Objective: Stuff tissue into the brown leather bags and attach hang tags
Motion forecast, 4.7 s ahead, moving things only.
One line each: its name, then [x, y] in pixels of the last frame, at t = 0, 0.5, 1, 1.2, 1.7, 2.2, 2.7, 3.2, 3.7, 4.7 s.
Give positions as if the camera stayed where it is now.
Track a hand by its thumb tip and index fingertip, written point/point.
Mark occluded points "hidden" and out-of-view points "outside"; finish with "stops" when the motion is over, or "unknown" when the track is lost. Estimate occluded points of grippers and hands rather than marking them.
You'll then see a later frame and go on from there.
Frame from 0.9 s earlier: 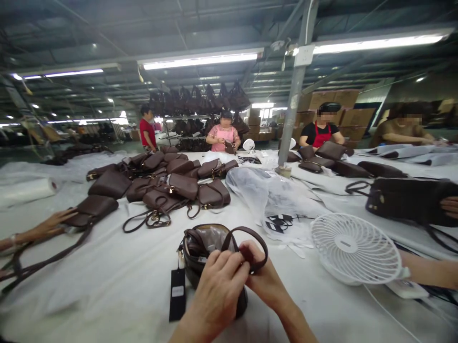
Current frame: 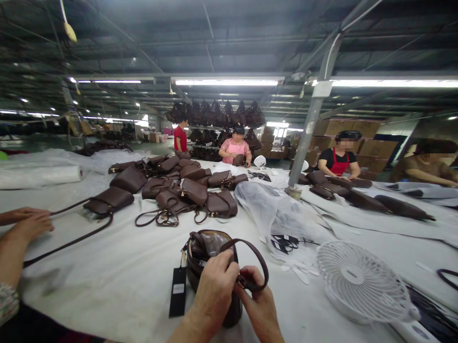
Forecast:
brown leather bag with black hang tag: [213, 272] [215, 271] [223, 276] [226, 280] [231, 281] [240, 282] [254, 288] [274, 288] [263, 285] [269, 288]
left hand: [231, 267]/[236, 272] [231, 267]/[237, 271] [221, 248]/[224, 251] [227, 250]/[230, 253] [232, 249]/[235, 250] [236, 248]/[243, 253] [246, 252]/[246, 257] [254, 294]/[250, 246] [245, 284]/[261, 269] [259, 297]/[261, 287]
right hand: [234, 281]/[238, 277] [231, 277]/[234, 264] [237, 276]/[237, 274] [240, 279]/[241, 279] [245, 279]/[247, 281] [254, 281]/[255, 283] [274, 286]/[275, 288] [301, 276]/[296, 271] [287, 284]/[279, 278] [272, 281]/[268, 296]

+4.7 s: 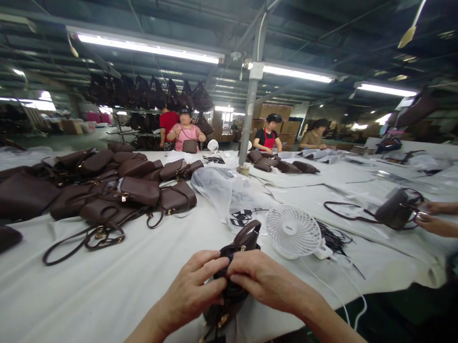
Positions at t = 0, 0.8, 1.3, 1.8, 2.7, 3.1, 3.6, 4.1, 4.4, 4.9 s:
brown leather bag with black hang tag: [233, 281] [234, 283] [237, 285] [237, 290] [242, 280] [242, 283] [231, 282] [225, 289] [229, 289] [234, 288]
left hand: [225, 295]/[225, 283] [235, 298]/[239, 285] [234, 297]/[240, 287] [238, 293]/[247, 282] [240, 287]/[244, 294] [238, 285]/[240, 294] [205, 254]/[213, 247] [214, 253]/[214, 250] [197, 254]/[207, 246] [208, 262]/[212, 250]
right hand: [234, 273]/[233, 291] [236, 252]/[241, 261] [234, 264]/[231, 267] [237, 268]/[236, 259] [252, 259]/[244, 252] [250, 231]/[248, 238] [249, 245]/[252, 243] [229, 255]/[228, 256] [249, 261]/[242, 254] [243, 265]/[237, 259]

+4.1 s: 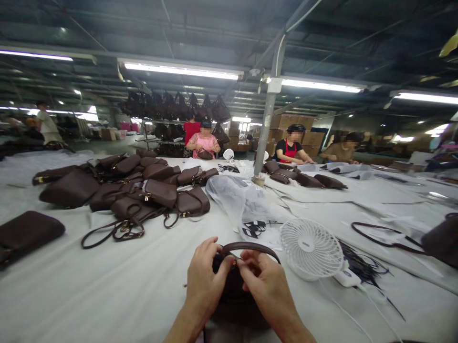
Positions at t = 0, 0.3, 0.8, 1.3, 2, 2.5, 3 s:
brown leather bag with black hang tag: [233, 291] [237, 291] [242, 291] [229, 299] [228, 295] [224, 289] [221, 293]
left hand: [225, 255]/[225, 252] [209, 253]/[218, 247] [219, 262]/[223, 250] [237, 273]/[234, 282] [189, 260]/[187, 270] [191, 255]/[190, 259] [204, 282]/[204, 276]
right hand: [239, 258]/[238, 259] [259, 267]/[252, 260] [253, 271]/[247, 265] [247, 284]/[241, 277] [249, 273]/[242, 267] [243, 258]/[232, 244] [204, 274]/[199, 272]

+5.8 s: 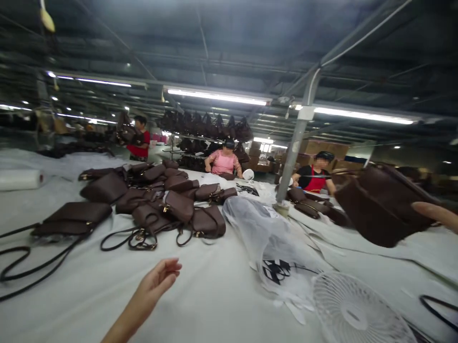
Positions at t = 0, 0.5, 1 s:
brown leather bag with gold zipper: [208, 222] [208, 222] [217, 216]
left hand: [178, 270]/[180, 261] [183, 280]/[188, 280] [185, 275]/[189, 275]

